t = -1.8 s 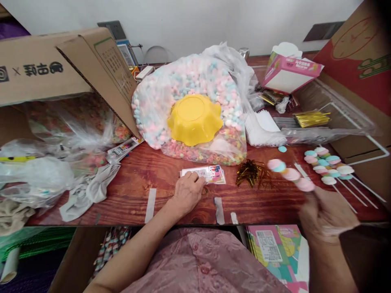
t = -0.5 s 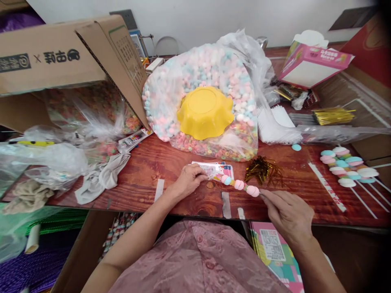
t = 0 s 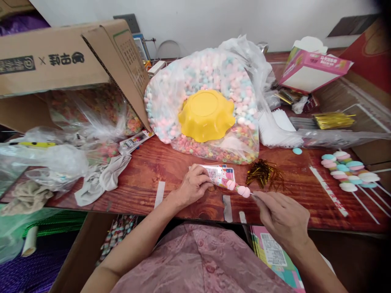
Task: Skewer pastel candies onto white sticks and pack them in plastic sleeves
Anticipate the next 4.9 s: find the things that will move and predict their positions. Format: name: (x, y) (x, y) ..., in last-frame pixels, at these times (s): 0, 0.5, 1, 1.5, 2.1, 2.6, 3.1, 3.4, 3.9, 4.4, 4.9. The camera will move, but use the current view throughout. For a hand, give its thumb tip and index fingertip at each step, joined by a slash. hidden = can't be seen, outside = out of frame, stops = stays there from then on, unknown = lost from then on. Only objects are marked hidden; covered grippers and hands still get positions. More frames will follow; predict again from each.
pastel candy skewer with blue tip: (232, 185) (215, 193) (208, 194) (197, 171) (196, 179) (191, 180) (190, 173) (188, 179) stops
clear printed plastic sleeve: (213, 177) (196, 192) (195, 194) (180, 160) (177, 165) (179, 164) (172, 161) (168, 167) (173, 169) (177, 168) (177, 171)
left hand: (212, 183)/(211, 185) (210, 194)/(209, 195) (205, 199)/(209, 191) (228, 212)/(233, 204) (191, 164)/(190, 165) (195, 166)/(189, 173) (171, 158)/(178, 156) (168, 149)/(171, 164) (176, 155)/(180, 170) (190, 162)/(184, 175) (175, 156)/(182, 169)
right hand: (258, 198)/(254, 195) (245, 200)/(238, 200) (235, 196)/(234, 201) (226, 191)/(219, 192) (215, 194)/(211, 195) (208, 194)/(207, 202) (209, 188)/(206, 190) (207, 190)/(206, 196) (205, 191)/(200, 196) (202, 189)/(196, 194) (210, 188)/(202, 187)

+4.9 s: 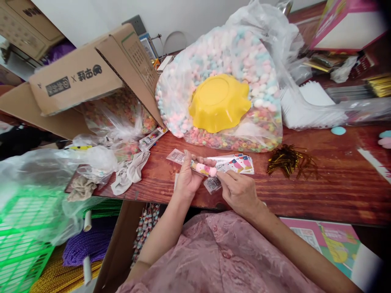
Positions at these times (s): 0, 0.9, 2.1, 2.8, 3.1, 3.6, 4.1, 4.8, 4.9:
pastel candy skewer with blue tip: (202, 168) (199, 171) (203, 172) (199, 175) (203, 173) (202, 174) (200, 174) (198, 177) (197, 178)
clear printed plastic sleeve: (190, 163) (190, 164) (192, 169) (191, 166) (193, 165) (193, 166) (192, 170) stops
left hand: (187, 148)/(195, 160) (193, 153)/(198, 166) (194, 157)/(203, 167) (194, 158)/(201, 168) (203, 161)/(210, 175) (202, 163)/(208, 171) (207, 167)/(209, 175) (189, 160)/(197, 171) (191, 160)/(199, 172)
right hand: (224, 178)/(217, 178) (219, 185)/(211, 186) (228, 183)/(223, 186) (211, 194)/(211, 201) (213, 187)/(209, 193) (211, 192)/(217, 204) (216, 187)/(217, 192) (213, 190)/(213, 198) (212, 195)/(214, 203)

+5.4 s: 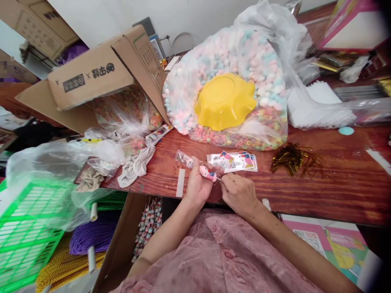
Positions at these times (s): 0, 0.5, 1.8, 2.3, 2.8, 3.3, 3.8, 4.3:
pastel candy skewer with blue tip: (203, 171) (205, 168) (197, 177) (208, 179) (191, 188) (210, 183) (215, 186) (217, 174)
clear printed plastic sleeve: (197, 166) (202, 166) (196, 179) (209, 181) (191, 191) (212, 181) (215, 186) (217, 174)
left hand: (195, 155)/(205, 166) (207, 159)/(214, 166) (196, 158)/(201, 164) (200, 168)/(212, 178) (199, 165)/(202, 178) (220, 190)/(218, 197) (220, 187)/(217, 197) (225, 166)/(220, 177)
right hand: (225, 181)/(224, 187) (225, 174)/(223, 179) (214, 154)/(216, 139) (208, 164)/(202, 164) (211, 166)/(200, 164) (223, 185)/(225, 191) (297, 171)/(291, 175) (305, 142)/(301, 146)

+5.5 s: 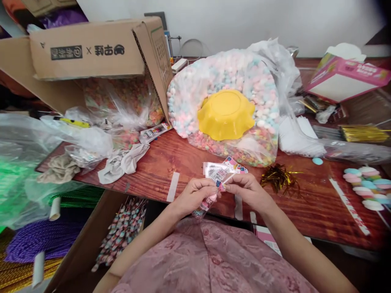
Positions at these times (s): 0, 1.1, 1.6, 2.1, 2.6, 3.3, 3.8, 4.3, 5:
pastel candy skewer with blue tip: (208, 202) (213, 201) (212, 198) (220, 196) (206, 222) (216, 207) (222, 197) (184, 201) hidden
clear printed plastic sleeve: (206, 203) (213, 201) (212, 198) (220, 196) (203, 221) (215, 208) (223, 199) (184, 201) hidden
gold twist tie: (222, 186) (216, 185) (218, 186) (227, 190) (223, 215) (214, 194) (209, 181) (195, 200) hidden
left hand: (220, 189)/(219, 199) (221, 193)/(218, 201) (221, 187)/(218, 196) (227, 195)/(221, 210) (220, 230)/(221, 228) (217, 203)/(216, 206) (212, 171)/(210, 154) (185, 204)/(187, 206) (232, 175)/(230, 175)
right hand: (224, 187)/(223, 191) (222, 190)/(218, 188) (224, 193)/(225, 195) (225, 198)/(230, 203) (229, 229)/(222, 229) (220, 187)/(221, 194) (212, 182)/(213, 190) (195, 198)/(197, 203) (347, 194)/(338, 192)

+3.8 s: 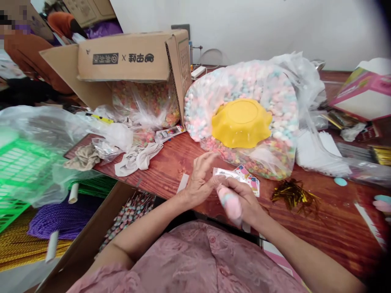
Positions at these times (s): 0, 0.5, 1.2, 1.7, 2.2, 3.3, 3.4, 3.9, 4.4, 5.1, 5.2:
pastel candy skewer with blue tip: (231, 203) (192, 202) hidden hidden hidden hidden hidden hidden hidden hidden hidden
clear printed plastic sleeve: (232, 206) (192, 202) hidden hidden hidden hidden hidden hidden hidden hidden hidden
gold twist tie: (218, 186) (203, 203) hidden hidden hidden hidden hidden hidden hidden hidden hidden
pastel candy skewer with pink tip: hidden hidden hidden hidden hidden (278, 195) (275, 197) (271, 201) (270, 201) (266, 202) (265, 202)
clear printed plastic sleeve: hidden hidden (238, 176) (235, 180) (233, 179) (234, 181) (232, 181) stops
left hand: (223, 176)/(222, 159) (193, 205)/(194, 208) (241, 183)/(240, 183) (231, 185)/(231, 188) (229, 185)/(227, 188) (228, 186)/(225, 190) (228, 186)/(225, 189) (228, 187)/(225, 189) (231, 192)/(231, 194) (230, 188)/(229, 190) (230, 188)/(229, 190)
right hand: (221, 187)/(222, 195) (203, 201)/(205, 206) (374, 220)/(363, 217) unknown

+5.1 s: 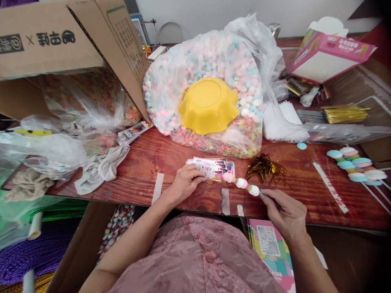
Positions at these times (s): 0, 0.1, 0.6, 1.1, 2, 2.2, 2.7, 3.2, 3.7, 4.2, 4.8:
pastel candy skewer with pink tip: (241, 183) (240, 184) (240, 187) (249, 189) (241, 191) (237, 191) (226, 190) (222, 189) (220, 193) (218, 195) (222, 197)
clear printed plastic sleeve: (205, 171) (205, 171) (205, 173) (205, 173) (206, 176) (205, 177) (204, 179) (206, 182) (203, 186) (207, 194) (211, 202)
left hand: (206, 178)/(206, 180) (206, 178)/(206, 180) (207, 180)/(206, 183) (207, 181)/(206, 183) (209, 182)/(204, 184) (208, 182)/(206, 185) (210, 185)/(206, 186) (208, 185)/(209, 182) (210, 188)/(203, 192) (216, 199)/(212, 196) (224, 223)/(217, 209)
right hand: (262, 196)/(259, 194) (261, 196)/(258, 194) (267, 198)/(262, 195) (277, 201)/(272, 199) (269, 201)/(263, 198) (265, 199)/(258, 198) (252, 200)/(245, 197) (251, 199)/(242, 198) (254, 210)/(242, 206) (249, 200)/(239, 199) (252, 188)/(241, 191)

